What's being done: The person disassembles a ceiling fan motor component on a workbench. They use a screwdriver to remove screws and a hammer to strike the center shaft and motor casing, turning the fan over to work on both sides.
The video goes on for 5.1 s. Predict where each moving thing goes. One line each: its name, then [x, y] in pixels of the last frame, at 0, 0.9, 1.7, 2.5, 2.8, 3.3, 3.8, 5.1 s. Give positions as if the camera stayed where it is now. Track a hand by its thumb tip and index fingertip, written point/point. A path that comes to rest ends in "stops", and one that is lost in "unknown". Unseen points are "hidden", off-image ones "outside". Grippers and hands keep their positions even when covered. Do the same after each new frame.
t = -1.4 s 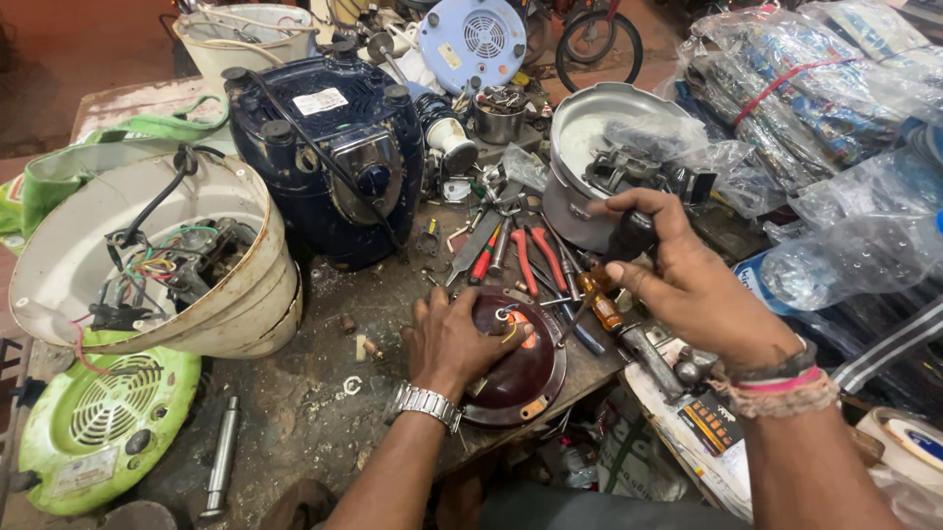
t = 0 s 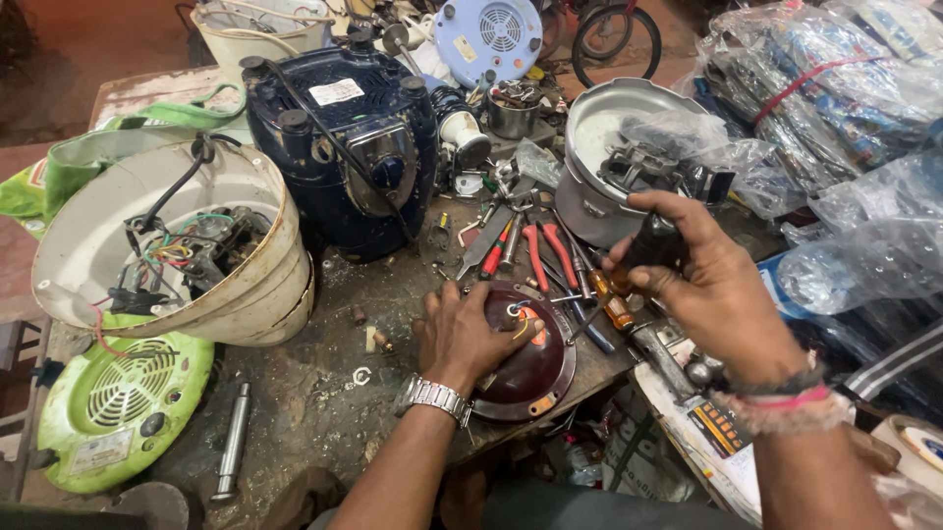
black-handled screwdriver: [628, 271] [666, 282] [640, 287] [635, 273] [638, 270] [622, 264] [629, 257] [641, 275]
right hand: [635, 272]/[628, 202] [653, 280]/[712, 213] [642, 298]/[660, 244] [637, 279]/[659, 198] [646, 279]/[646, 219] [622, 265]/[614, 208] [629, 257]/[624, 190] [615, 263]/[653, 206]

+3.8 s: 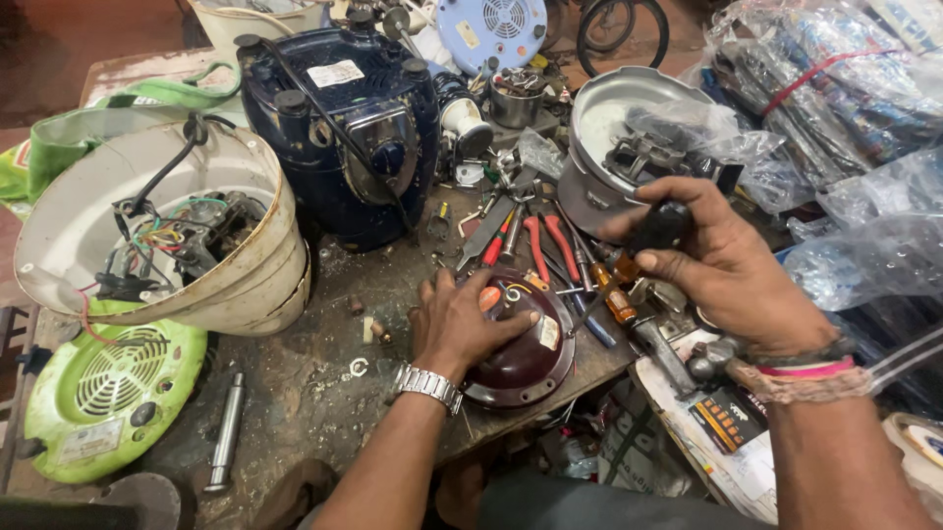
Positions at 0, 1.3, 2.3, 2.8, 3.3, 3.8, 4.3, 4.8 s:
black-handled screwdriver: [637, 250] [648, 268] [635, 269] [632, 260] [639, 275] [604, 271] [623, 258] [633, 266]
right hand: [636, 250]/[633, 180] [621, 256]/[663, 198] [641, 222]/[629, 211] [651, 193]/[646, 216] [704, 180]/[663, 213] [643, 167]/[625, 198] [652, 183]/[627, 210] [714, 163]/[675, 195]

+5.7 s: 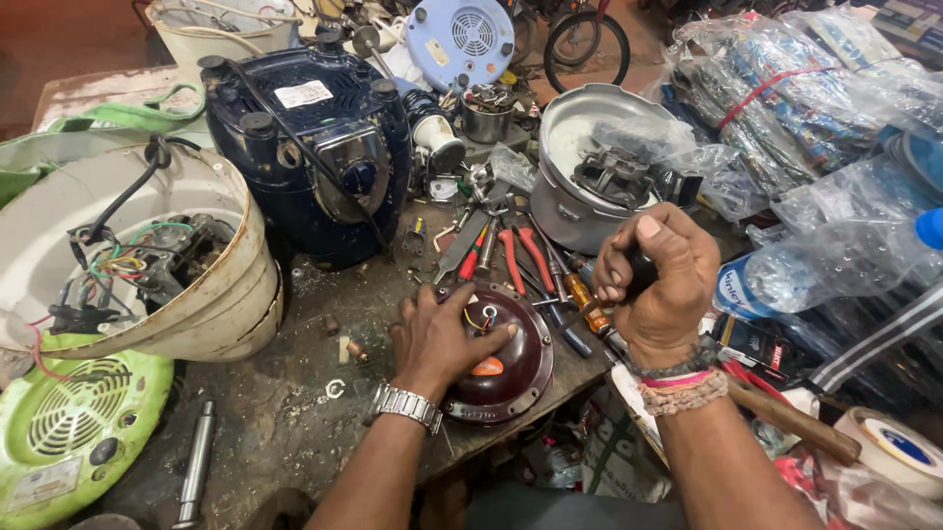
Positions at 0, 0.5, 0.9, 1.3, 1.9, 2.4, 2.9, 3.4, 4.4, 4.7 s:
black-handled screwdriver: [622, 283] [614, 281] [596, 282] [602, 272] [601, 260] [609, 270] [602, 269] [597, 280] [637, 292] [633, 299]
right hand: [652, 221]/[628, 245] [639, 221]/[617, 248] [672, 187]/[634, 215] [641, 182]/[606, 209] [649, 178]/[605, 200] [645, 199]/[609, 214] [631, 196]/[608, 217] [664, 183]/[631, 211] [720, 202]/[674, 232] [696, 218]/[654, 249]

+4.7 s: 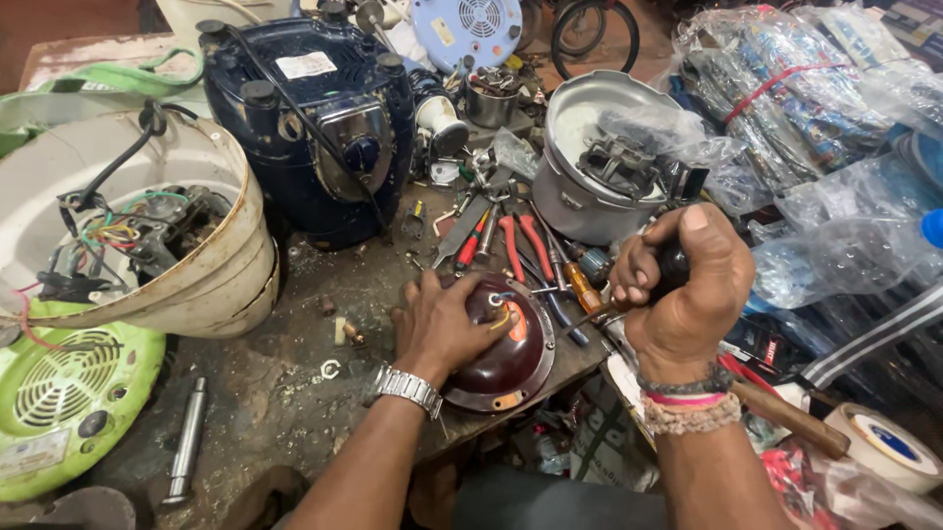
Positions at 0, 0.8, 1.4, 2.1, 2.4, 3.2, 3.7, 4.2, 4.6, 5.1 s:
black-handled screwdriver: [637, 291] [623, 281] [623, 277] [612, 284] [622, 268] [599, 268] [607, 269] [674, 293] [581, 286] [551, 304]
left hand: [512, 327]/[483, 278] [516, 326]/[482, 276] [513, 327]/[487, 277] [513, 326]/[482, 273] [512, 322]/[482, 274] [517, 323]/[482, 273] [515, 324]/[491, 271] [402, 249]/[401, 242] [502, 315]/[500, 292] [529, 246]/[512, 289]
right hand: [706, 209]/[660, 241] [693, 212]/[658, 222] [684, 190]/[652, 221] [672, 187]/[627, 219] [686, 187]/[646, 213] [616, 211]/[588, 223] [638, 180]/[624, 209] [744, 259]/[733, 264] [586, 302]/[596, 290] [554, 349]/[541, 375]

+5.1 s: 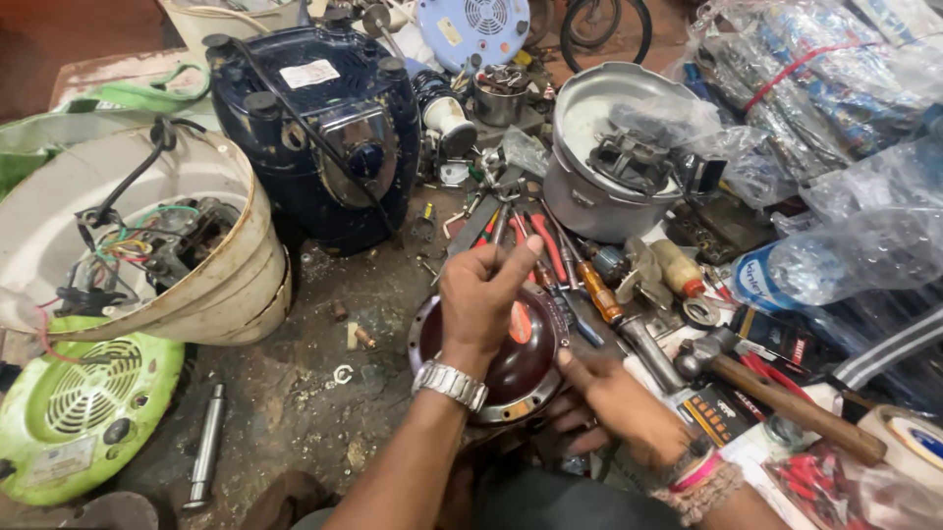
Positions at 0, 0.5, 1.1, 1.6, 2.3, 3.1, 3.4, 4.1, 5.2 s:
maroon ceiling fan motor: [498, 350] [505, 345] [457, 327] [500, 316] [493, 302] [456, 290] [462, 296] [453, 293] [437, 292]
wooden-handled ball-peen hammer: [772, 395] [772, 395] [772, 395] [772, 395] [772, 395] [772, 395] [772, 395] [749, 357] [546, 288]
left hand: [537, 240]/[521, 284] [477, 233]/[471, 284] [367, 244]/[378, 268] [457, 266]/[463, 268] [447, 263]/[475, 261] [427, 293]/[469, 274] [429, 293]/[473, 274] [449, 280]/[497, 267] [443, 272]/[491, 256]
right hand: [567, 344]/[556, 369] [552, 286]/[539, 297] [488, 341]/[498, 275] [545, 309]/[553, 259] [524, 303]/[531, 276] [483, 346]/[491, 280] [497, 341]/[507, 281] [749, 380]/[754, 333] [554, 325]/[576, 259]

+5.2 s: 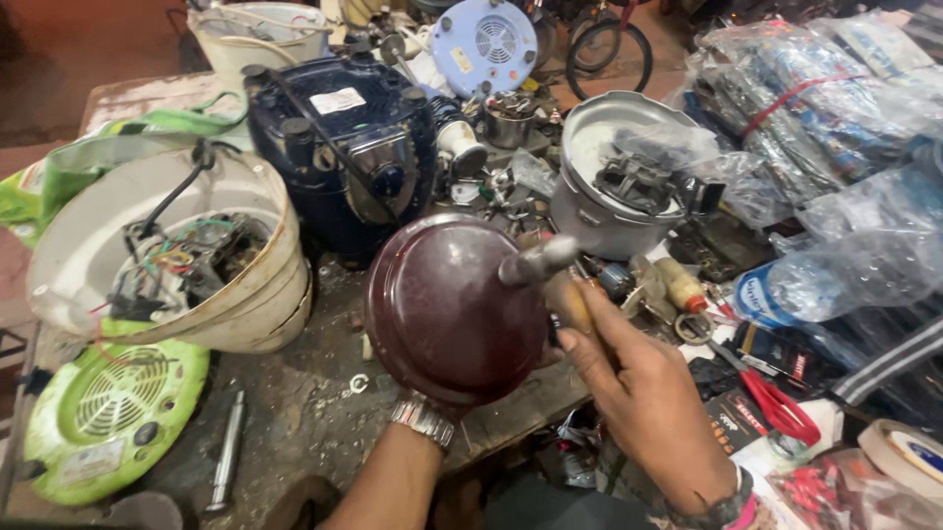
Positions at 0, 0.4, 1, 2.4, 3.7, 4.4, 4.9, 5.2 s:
maroon ceiling fan motor: [455, 309] [465, 298] [466, 317] [456, 300] [550, 376] [542, 372] [513, 368] [511, 370]
wooden-handled ball-peen hammer: [567, 302] [668, 295] [525, 328] [784, 377] [816, 410] stops
left hand: [462, 290]/[507, 275] [460, 290]/[506, 275] [444, 297]/[486, 279] [440, 289]/[482, 273] [415, 228]/[475, 273] [520, 315]/[529, 311] [515, 345]/[509, 329] [512, 327]/[505, 318]
right hand: [571, 338]/[590, 278] [648, 340]/[676, 281] [540, 360]/[562, 290] [793, 406]/[800, 369] [639, 359]/[553, 353] [614, 346]/[544, 368] [568, 379]/[574, 370] [579, 365]/[582, 349]

